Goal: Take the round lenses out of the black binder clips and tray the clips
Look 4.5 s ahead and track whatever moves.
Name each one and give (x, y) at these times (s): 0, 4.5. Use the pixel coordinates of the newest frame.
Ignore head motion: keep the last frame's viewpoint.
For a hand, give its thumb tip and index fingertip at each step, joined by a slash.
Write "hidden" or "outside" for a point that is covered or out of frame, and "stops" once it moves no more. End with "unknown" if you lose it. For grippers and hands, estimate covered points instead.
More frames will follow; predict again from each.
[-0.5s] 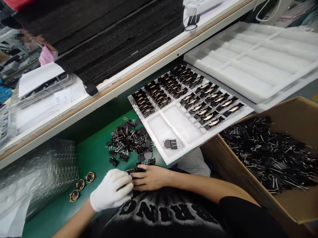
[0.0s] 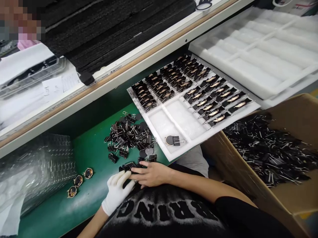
bunch of black binder clips: (130, 168) (99, 151)
left hand: (143, 180)/(146, 179) (103, 146)/(106, 143)
right hand: (151, 187)/(150, 180) (110, 155)/(108, 148)

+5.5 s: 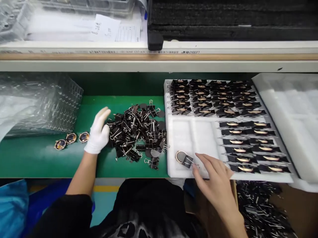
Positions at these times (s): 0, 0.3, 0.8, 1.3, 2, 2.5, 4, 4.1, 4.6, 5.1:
rose-gold round watch case: (181, 157) (180, 158) (181, 150) (203, 149) (151, 135) (160, 137) (166, 142) (169, 140) (173, 156) (209, 115)
black binder clip: (188, 161) (188, 162) (189, 155) (198, 159) (158, 137) (166, 139) (174, 141) (178, 139) (182, 157) (216, 115)
black binder clip: hidden hidden hidden hidden (137, 125) (153, 130) (159, 142) (162, 138) (164, 154) (200, 115)
left hand: (121, 126)/(124, 112) (111, 130)/(114, 117) (162, 145)/(159, 142) (153, 138)/(142, 136) (155, 124)/(153, 120) (163, 135)/(154, 123) (161, 143)/(157, 139) (165, 148)/(164, 134) (169, 160)/(170, 151) (163, 157)/(168, 146)
right hand: (206, 166)/(206, 156) (194, 163)/(195, 156) (196, 156)/(199, 149) (210, 155)/(207, 148) (160, 137)/(160, 135) (171, 137)/(169, 137) (182, 150)/(175, 135) (181, 148)/(178, 134) (183, 160)/(179, 153) (224, 121)/(222, 118)

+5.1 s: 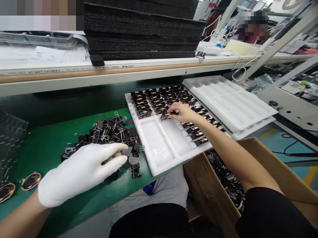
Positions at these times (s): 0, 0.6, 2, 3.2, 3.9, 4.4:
rose-gold round watch case: (169, 114) (170, 116) (167, 122) stops
black binder clip: (174, 112) (174, 115) (173, 121) stops
black binder clip: (164, 116) (164, 118) (163, 124) stops
rose-gold round watch case: hidden hidden (24, 197) (121, 151) (136, 127) (130, 147)
dark round pad: hidden hidden (128, 164) (124, 149) (137, 126) (130, 148)
left hand: (135, 159)/(140, 149) (135, 163)/(141, 154) (61, 182)/(44, 184) (134, 146)/(126, 143) (125, 158)/(126, 166) (120, 131)/(113, 140)
right hand: (181, 115)/(180, 114) (180, 117)/(179, 116) (143, 159)/(143, 157) (131, 157)/(127, 134) (144, 123)/(145, 124) (138, 148)/(136, 143)

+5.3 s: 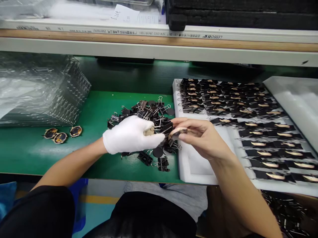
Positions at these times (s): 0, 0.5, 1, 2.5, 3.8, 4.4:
rose-gold round watch case: (178, 132) (179, 118) (199, 112) (183, 139) (180, 133) (226, 121)
dark round pad: (179, 134) (181, 120) (202, 113) (182, 139) hidden hidden
black binder clip: (166, 128) (173, 125) (197, 122) (192, 140) (189, 138) (238, 124)
black binder clip: hidden hidden hidden (172, 140) (170, 135) (215, 122)
left hand: (173, 137)/(155, 139) (178, 135)/(165, 142) (166, 155)/(157, 150) (171, 143)/(152, 143) (182, 145)/(173, 146) (179, 146)/(181, 140)
right hand: (190, 135)/(190, 130) (190, 121)/(189, 118) (212, 109)/(208, 111) (189, 149)/(185, 140) (188, 151)/(185, 125) (243, 130)/(240, 126)

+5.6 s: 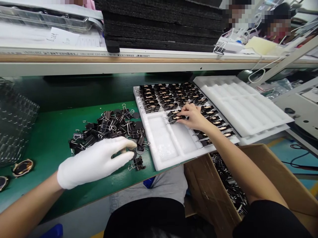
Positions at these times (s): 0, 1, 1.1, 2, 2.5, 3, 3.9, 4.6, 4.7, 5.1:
black binder clip: (173, 118) (172, 120) (176, 122) (178, 124) stops
rose-gold round watch case: hidden hidden hidden (14, 186) (35, 182) (111, 149) (141, 116) (133, 131) (134, 133) (138, 126)
dark round pad: hidden hidden hidden (133, 154) (134, 151) (114, 147) (142, 115) (134, 132) (135, 134) (138, 126)
left hand: (145, 155)/(149, 149) (129, 151)/(134, 142) (96, 143)/(102, 135) (61, 170)/(49, 167) (74, 169)/(62, 156) (124, 145)/(125, 121) (148, 141)/(144, 142) (128, 118)/(124, 130) (133, 126)/(122, 137) (134, 129)/(118, 137)
right hand: (189, 120)/(188, 118) (189, 121)/(188, 117) (188, 123)/(187, 117) (151, 161)/(149, 156) (147, 149)/(147, 145) (128, 149)/(125, 137) (149, 113)/(148, 111) (142, 130)/(142, 125) (142, 134)/(142, 129) (146, 125)/(144, 121)

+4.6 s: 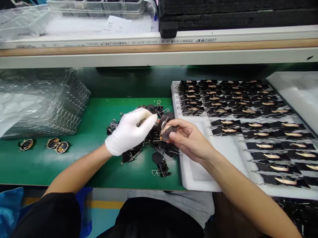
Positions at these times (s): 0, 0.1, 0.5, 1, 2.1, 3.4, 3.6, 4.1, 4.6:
rose-gold round watch case: (169, 133) (170, 136) (175, 128) (176, 124) (198, 110) (178, 135) (178, 138) (173, 134) (175, 146)
dark round pad: (170, 134) (171, 137) (175, 128) (176, 124) (202, 111) (180, 136) (178, 138) hidden hidden
black binder clip: (162, 122) (164, 126) (162, 121) (167, 125) (197, 122) (190, 136) (187, 138) (186, 143) (186, 148)
black binder clip: hidden hidden hidden hidden hidden (164, 131) (169, 140) (163, 130) (167, 146)
left hand: (166, 116)/(159, 128) (170, 126)/(156, 135) (169, 129)/(152, 135) (171, 130)/(160, 141) (169, 136)/(159, 136) (167, 135)/(150, 140) (172, 142)/(156, 147) (172, 124)/(167, 145) (182, 157)/(178, 151)
right hand: (181, 136)/(180, 128) (180, 139)/(179, 133) (185, 130)/(183, 123) (186, 125)/(185, 117) (212, 112)/(205, 111) (188, 141)/(183, 137) (186, 145)/(182, 140) (186, 138)/(179, 135) (189, 159)/(184, 143)

